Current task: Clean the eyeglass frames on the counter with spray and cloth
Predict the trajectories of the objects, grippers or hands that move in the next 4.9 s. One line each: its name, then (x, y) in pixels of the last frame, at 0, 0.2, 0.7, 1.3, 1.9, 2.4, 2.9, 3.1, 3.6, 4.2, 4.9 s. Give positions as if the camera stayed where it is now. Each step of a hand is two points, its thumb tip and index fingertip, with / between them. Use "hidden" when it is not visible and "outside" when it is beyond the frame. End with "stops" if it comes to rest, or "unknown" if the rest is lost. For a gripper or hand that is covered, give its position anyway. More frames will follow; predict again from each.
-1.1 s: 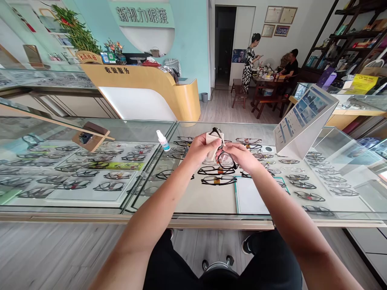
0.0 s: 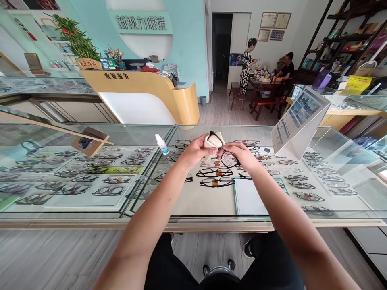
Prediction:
black thick-rimmed eyeglasses: (223, 149) (222, 149) (219, 152) (229, 138) (225, 139) (222, 141) (222, 142) (224, 140) (227, 139) (224, 140) (224, 141)
beige cleaning cloth: (213, 143) (213, 142) (211, 147) (216, 144) (223, 155) (221, 157) (221, 157) (222, 155) (224, 153) (221, 154) (220, 156)
left hand: (220, 151)/(216, 144) (222, 151)/(217, 144) (218, 139)/(212, 145) (213, 136)/(219, 138) (223, 145)/(228, 150) (225, 146)/(228, 145) (231, 159)/(230, 146) (232, 160)/(230, 149) (230, 154)/(231, 147) (223, 144)/(227, 144) (230, 155)/(227, 144)
right hand: (222, 146)/(219, 157) (221, 147)/(219, 158) (217, 150)/(215, 160) (231, 135)/(227, 145) (227, 138)/(219, 146) (223, 142)/(215, 149) (225, 139)/(219, 149) (226, 139)/(221, 148) (231, 133)/(223, 145) (225, 138)/(217, 147) (226, 137)/(218, 147)

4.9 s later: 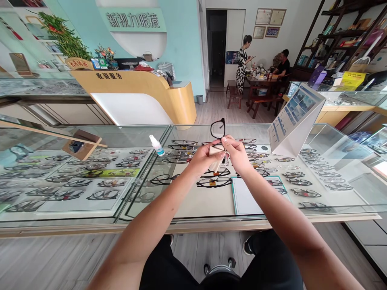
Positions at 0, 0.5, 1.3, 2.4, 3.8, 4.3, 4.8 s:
black thick-rimmed eyeglasses: (220, 140) (223, 137) (219, 139) (229, 136) (217, 139) (207, 130) (210, 130)
beige cleaning cloth: (216, 155) (217, 153) (214, 153) (194, 147) (194, 148) (185, 145) (189, 144)
left hand: (226, 155)/(224, 144) (225, 149)/(226, 147) (224, 152)/(223, 143) (208, 141)/(198, 148) (213, 144)/(192, 125) (204, 138)/(179, 122) (208, 140)/(184, 122)
right hand: (222, 137)/(214, 147) (226, 132)/(218, 142) (221, 138)/(214, 147) (230, 131)/(228, 145) (242, 134)/(236, 128) (222, 143)/(232, 123) (223, 141)/(234, 123)

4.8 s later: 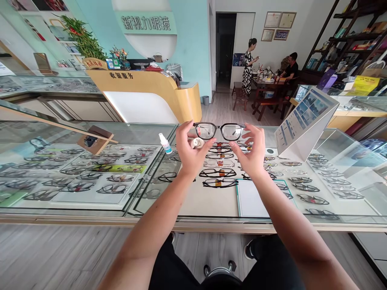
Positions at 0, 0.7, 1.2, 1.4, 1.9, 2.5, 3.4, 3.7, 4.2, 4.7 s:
right hand: (231, 142)/(242, 125) (235, 144)/(251, 124) (236, 144)/(246, 126) (236, 143)/(246, 126) (236, 143)/(247, 127) (234, 143)/(250, 126) (233, 142)/(245, 126) (234, 141)/(243, 128) (233, 141)/(242, 128) (233, 142)/(244, 123)

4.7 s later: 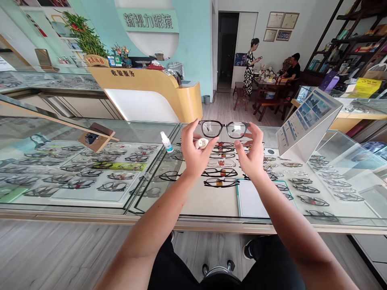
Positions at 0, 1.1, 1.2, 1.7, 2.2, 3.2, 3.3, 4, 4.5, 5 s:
black thick-rimmed eyeglasses: (224, 128) (229, 133) (230, 133) (229, 132) (229, 133) (226, 135) (224, 134) (227, 144) (229, 142) (226, 139)
beige cleaning cloth: (202, 143) (205, 146) (205, 147) (204, 143) (202, 145) (205, 144) (204, 143) (213, 148) (211, 147) (215, 149)
left hand: (217, 139)/(198, 120) (221, 143)/(204, 125) (222, 143)/(205, 125) (221, 140)/(205, 123) (220, 142)/(203, 123) (220, 141)/(203, 121) (219, 140)/(202, 121) (226, 149)/(218, 127) (224, 147)/(216, 130) (230, 148)/(228, 146)
right hand: (235, 141)/(246, 123) (255, 129)/(246, 126) (255, 129)/(245, 127) (256, 130)/(251, 131) (258, 134)/(249, 130) (250, 133)/(240, 130) (249, 134)/(239, 131) (232, 143)/(230, 147) (232, 142)/(231, 145) (232, 142)/(228, 143)

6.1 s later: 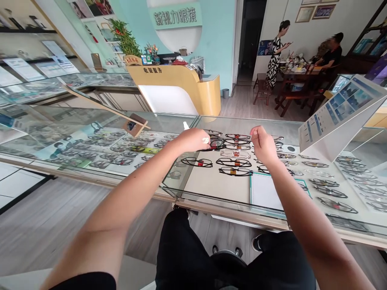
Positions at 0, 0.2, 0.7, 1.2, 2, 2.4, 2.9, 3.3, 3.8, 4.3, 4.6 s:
black thick-rimmed eyeglasses: (214, 146) (203, 155) (203, 157) (199, 148) stops
beige cleaning cloth: (206, 140) (198, 146) (197, 147) (202, 141) (227, 126) (225, 132) (226, 132) (229, 134) (228, 134) (217, 126) (221, 128)
thin-rimmed eyeglasses with red tag: hidden hidden hidden hidden (242, 129) (241, 132) (241, 131) (243, 132) (241, 131) (228, 119) (234, 124)
left hand: (208, 147)/(207, 147) (198, 153)/(197, 153) (198, 154)/(200, 152) (200, 147)/(202, 145) (242, 130)/(236, 130) (240, 135)/(235, 134) (240, 132)/(237, 135) (245, 136)/(239, 138) (243, 134)/(239, 136) (230, 121)/(226, 125) (236, 126)/(233, 129)
right hand: (252, 130)/(249, 135) (251, 131)/(249, 137) (250, 130)/(247, 137) (248, 131)/(245, 137) (244, 132)/(244, 136) (242, 133)/(244, 140) (264, 127)/(262, 126) (246, 134)/(261, 120) (259, 138)/(259, 119) (262, 133)/(258, 139) (249, 135)/(248, 130)

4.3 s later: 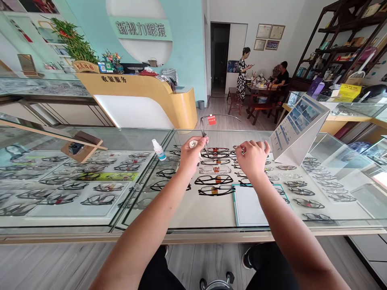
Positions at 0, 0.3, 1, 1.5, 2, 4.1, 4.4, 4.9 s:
beige cleaning cloth: (193, 144) (199, 146) (209, 161) (216, 162) (217, 161) (212, 165) stops
thin-rimmed eyeglasses with red tag: (205, 135) (212, 139) (232, 143) (231, 143) (232, 143) (233, 143) (232, 143) (229, 144)
small white spray bottle with blue label: (159, 151) (159, 151) (159, 151) (159, 151) (159, 151) (164, 132) (188, 140) (194, 146)
left hand: (207, 137)/(204, 141) (214, 142)/(211, 144) (215, 149)/(215, 147) (217, 156)/(215, 149) (217, 157)/(216, 150) (177, 132)/(156, 117) (196, 132)/(189, 128) (184, 124)/(199, 147)
right hand: (240, 146)/(237, 152) (228, 149)/(227, 144) (228, 149)/(227, 146) (228, 150)/(227, 147) (228, 150)/(227, 147) (229, 151)/(228, 149) (229, 151)/(228, 149) (226, 153)/(222, 150)

